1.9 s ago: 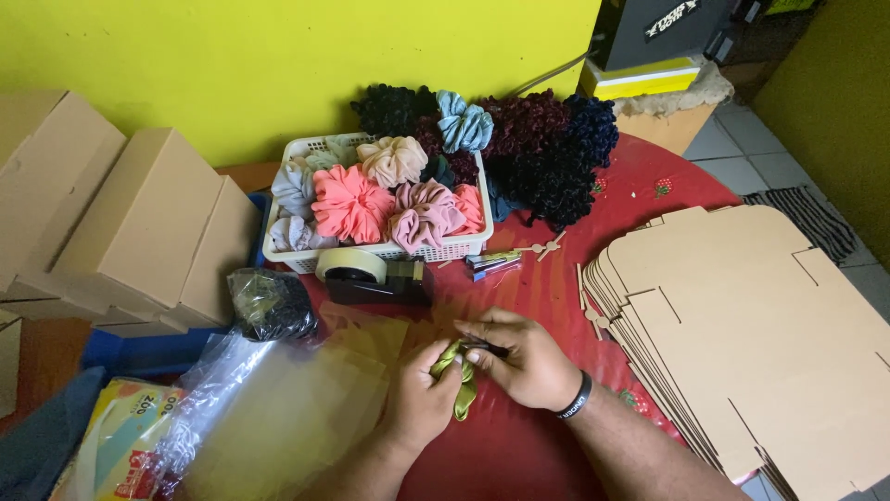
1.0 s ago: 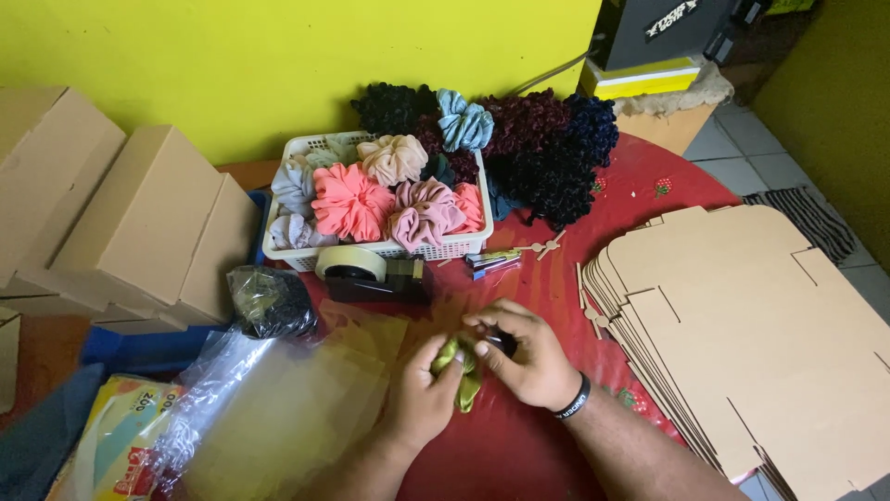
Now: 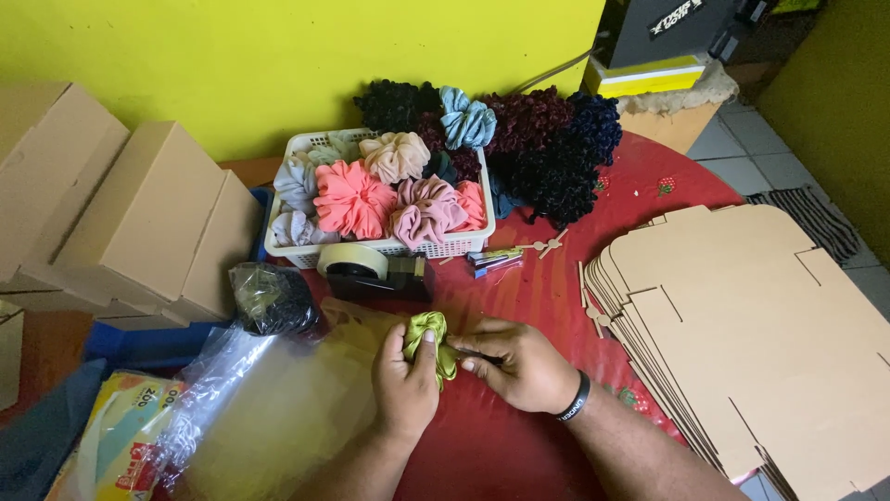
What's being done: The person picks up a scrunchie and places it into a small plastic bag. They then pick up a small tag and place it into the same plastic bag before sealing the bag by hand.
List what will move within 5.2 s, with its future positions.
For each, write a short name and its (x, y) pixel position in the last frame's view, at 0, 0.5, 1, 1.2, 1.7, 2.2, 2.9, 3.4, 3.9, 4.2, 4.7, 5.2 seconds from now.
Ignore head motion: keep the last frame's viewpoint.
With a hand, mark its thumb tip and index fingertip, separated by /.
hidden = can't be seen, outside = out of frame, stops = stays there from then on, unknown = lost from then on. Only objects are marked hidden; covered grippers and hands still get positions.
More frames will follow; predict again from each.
olive green satin scrunchie: (431, 345) (432, 346) (434, 350) (439, 351) (448, 354) (460, 333) (443, 348) (437, 349) (436, 347) (436, 348) (437, 346) (444, 337)
small black thread snips: (480, 356) (480, 357) (488, 362) (498, 340) (499, 328) (509, 313) (466, 385) (471, 360) (471, 355) (473, 356) (479, 349) (496, 328)
blue cloth: (39, 443) (39, 443) (39, 443) (39, 443) (39, 443) (39, 443) (39, 443) (39, 443) outside outside outside outside
left hand: (429, 334)/(429, 332) (428, 338)/(428, 336) (428, 341)/(431, 344) (429, 342)/(431, 345) (438, 344)/(437, 350) (458, 360)/(450, 323) outside (53, 466)/(28, 449) (2, 406)/(21, 396) outside outside outside
right hand: (461, 363)/(446, 340) (458, 363)/(448, 344) (461, 371)/(468, 370) (471, 344)/(478, 350) (469, 341)/(464, 334) (489, 315)/(487, 296) (460, 381)/(443, 372) (455, 367)/(449, 354) (456, 362)/(451, 348) (458, 361)/(453, 345) (462, 353)/(457, 341) (480, 330)/(485, 328)

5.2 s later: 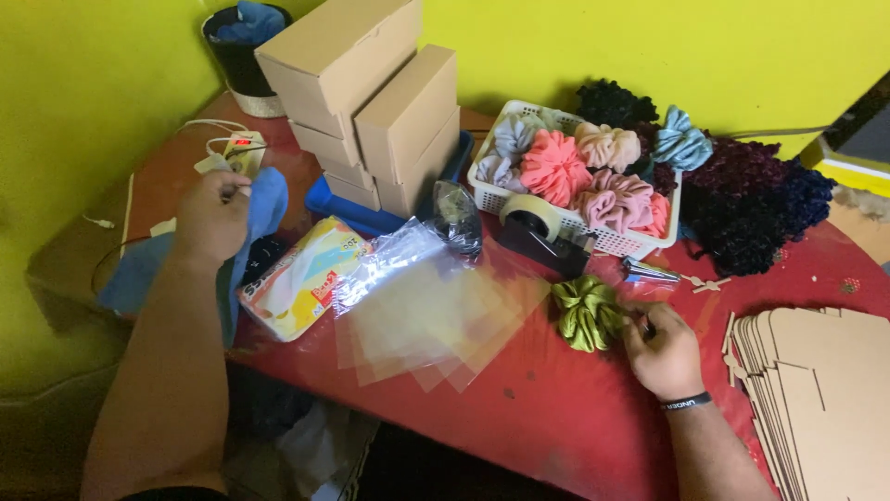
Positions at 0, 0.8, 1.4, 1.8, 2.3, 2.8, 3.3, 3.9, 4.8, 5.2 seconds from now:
olive green satin scrunchie: (587, 312) (585, 311) (590, 315) (591, 325) (592, 333) (587, 332) (591, 332) (577, 316) (568, 313) (571, 311)
small black thread snips: (642, 324) (616, 328) (631, 329) (634, 320) (645, 328) (647, 332) (653, 335) (659, 333) (652, 334) (644, 334)
blue cloth: (202, 257) (332, 218) stops
left hand: (243, 189)/(245, 185) (522, 292)/(521, 264) (584, 305)/(586, 296) (594, 309)/(594, 301) (594, 315)/(593, 316) (589, 316)/(587, 313) (589, 312)/(592, 312) (559, 284)/(572, 285) (550, 285)/(565, 280) (554, 284)/(568, 278)
right hand: (626, 320)/(630, 320) (607, 331)/(608, 312) (615, 326)/(620, 305) (637, 316)/(626, 298) (649, 316)/(633, 290) (649, 319)/(632, 302) (648, 316)/(639, 304) (661, 314)/(647, 294) (659, 315)/(639, 313) (648, 318)/(636, 316)

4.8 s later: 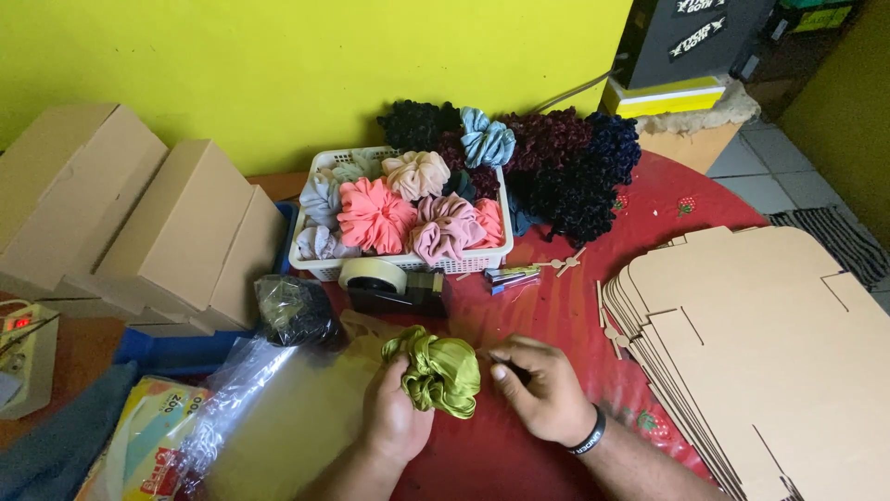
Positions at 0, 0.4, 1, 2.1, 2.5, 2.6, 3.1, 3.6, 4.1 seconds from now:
olive green satin scrunchie: (437, 372) (437, 370) (437, 371) (486, 346) (465, 350) (457, 348) (460, 361) (460, 395) (457, 406)
small black thread snips: (512, 369) (504, 373) (497, 367) (537, 332) (511, 372) (534, 344) (506, 345) (513, 324) (513, 324)
left hand: (405, 353)/(423, 335) (407, 352)/(424, 334) (408, 352)/(424, 334) (462, 371)/(450, 338) (468, 375)/(473, 345) (453, 367)/(464, 343) (441, 376)/(441, 343) (444, 425)/(435, 398) (194, 454)/(168, 421)
right hand: (494, 365)/(483, 362) (485, 373)/(480, 368) (486, 373)/(481, 351) (515, 327)/(511, 342) (494, 374)/(470, 367) (515, 345)/(499, 335) (493, 355)/(488, 329) (470, 404)/(457, 392) (468, 405)/(465, 392)

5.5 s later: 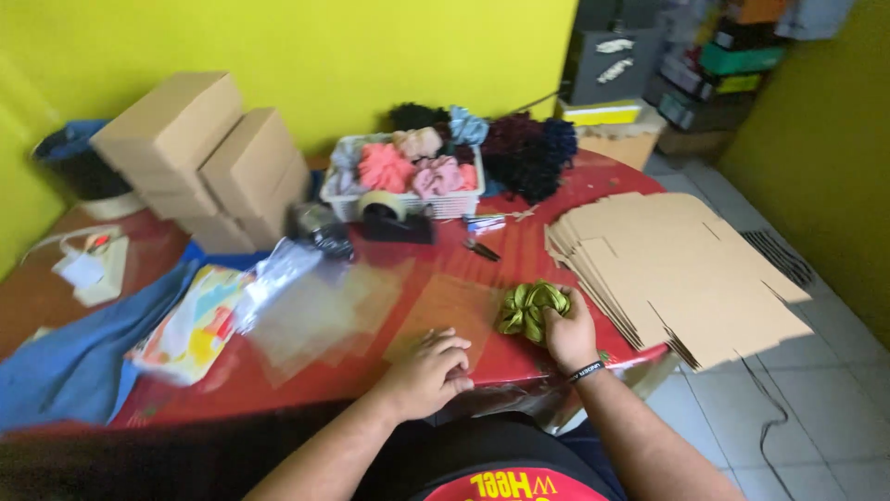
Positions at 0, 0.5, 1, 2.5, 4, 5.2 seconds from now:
olive green satin scrunchie: (531, 309) (509, 315) (562, 336) (534, 318) (511, 345) (505, 342)
small clear plastic bag: (445, 317) (452, 306) (453, 312) (462, 303) (471, 307) (487, 314)
left hand: (470, 371)/(460, 367) (492, 324)/(471, 290) (513, 373)/(499, 339) (479, 336)/(475, 331) (499, 346)/(495, 343) (513, 393)/(518, 346)
right hand: (547, 310)/(549, 291) (522, 326)/(529, 315) (584, 304)/(571, 301) (527, 343)/(537, 311) (524, 358)/(509, 312) (531, 360)/(519, 352)

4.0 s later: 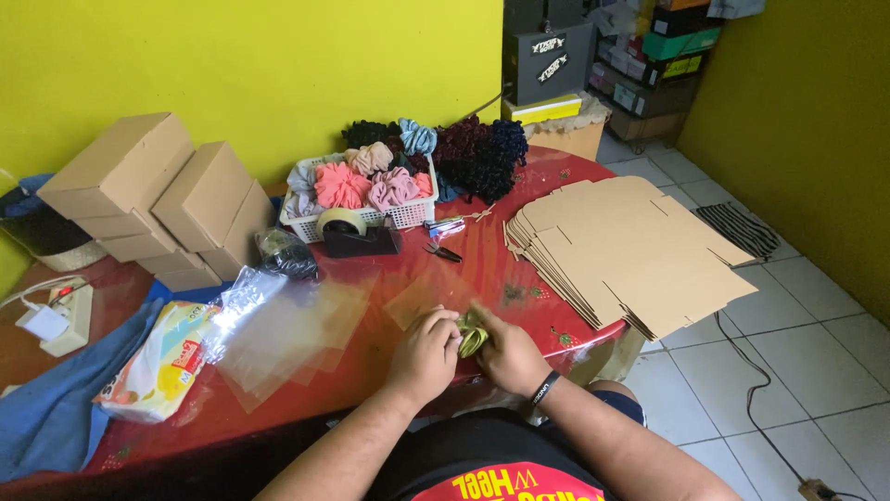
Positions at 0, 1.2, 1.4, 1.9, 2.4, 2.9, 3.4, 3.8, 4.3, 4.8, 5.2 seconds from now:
olive green satin scrunchie: (471, 335) (463, 333) (456, 326) (436, 330) (412, 323) (420, 320) (415, 319) (422, 311) (424, 323) (438, 274) (426, 270)
small clear plastic bag: (432, 305) (447, 310) (442, 309) (431, 317) (405, 319) (419, 318) (412, 317) (417, 311) (431, 321) (436, 271) (428, 257)
left hand: (460, 338)/(455, 335) (476, 381)/(474, 334) (474, 384)/(475, 335) (458, 368)/(476, 344) (459, 383)/(465, 339) (444, 367)/(465, 345) (441, 370)/(461, 358) (428, 348)/(432, 321) (416, 302)/(424, 282) (407, 246)/(434, 235) (417, 265)/(423, 254)
right hand: (485, 346)/(466, 305) (490, 347)/(478, 341) (491, 359)/(468, 335) (457, 366)/(440, 329) (394, 425)/(372, 412) (421, 397)/(403, 374) (445, 364)/(439, 340) (444, 370)/(435, 339) (476, 351)/(441, 347) (423, 231)/(421, 238) (448, 228)/(440, 226)

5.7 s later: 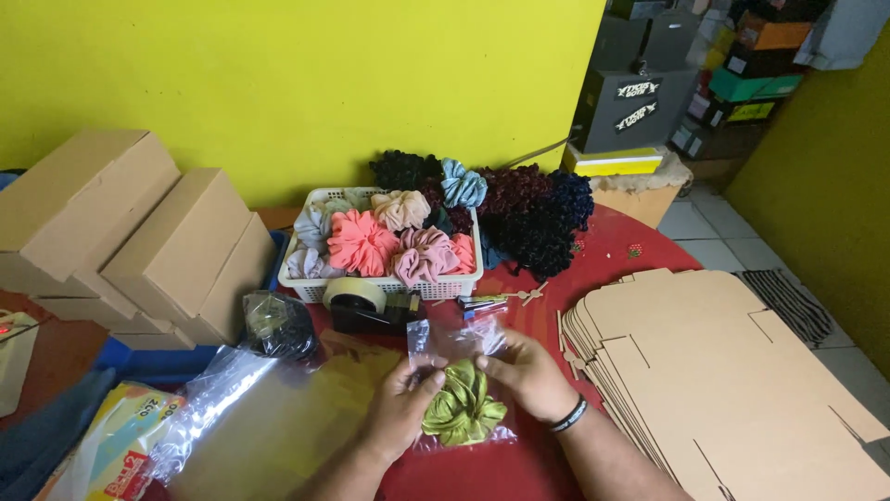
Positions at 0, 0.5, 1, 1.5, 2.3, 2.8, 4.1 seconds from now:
small clear plastic bag: (460, 387) (461, 397) (458, 395) (457, 390) (457, 390) (459, 394) (466, 404)
left hand: (440, 379)/(446, 371) (441, 376)/(446, 371) (437, 373)/(435, 370) (428, 364)/(423, 366) (435, 374)/(434, 365) (430, 374)/(422, 383) (432, 372)/(436, 369)

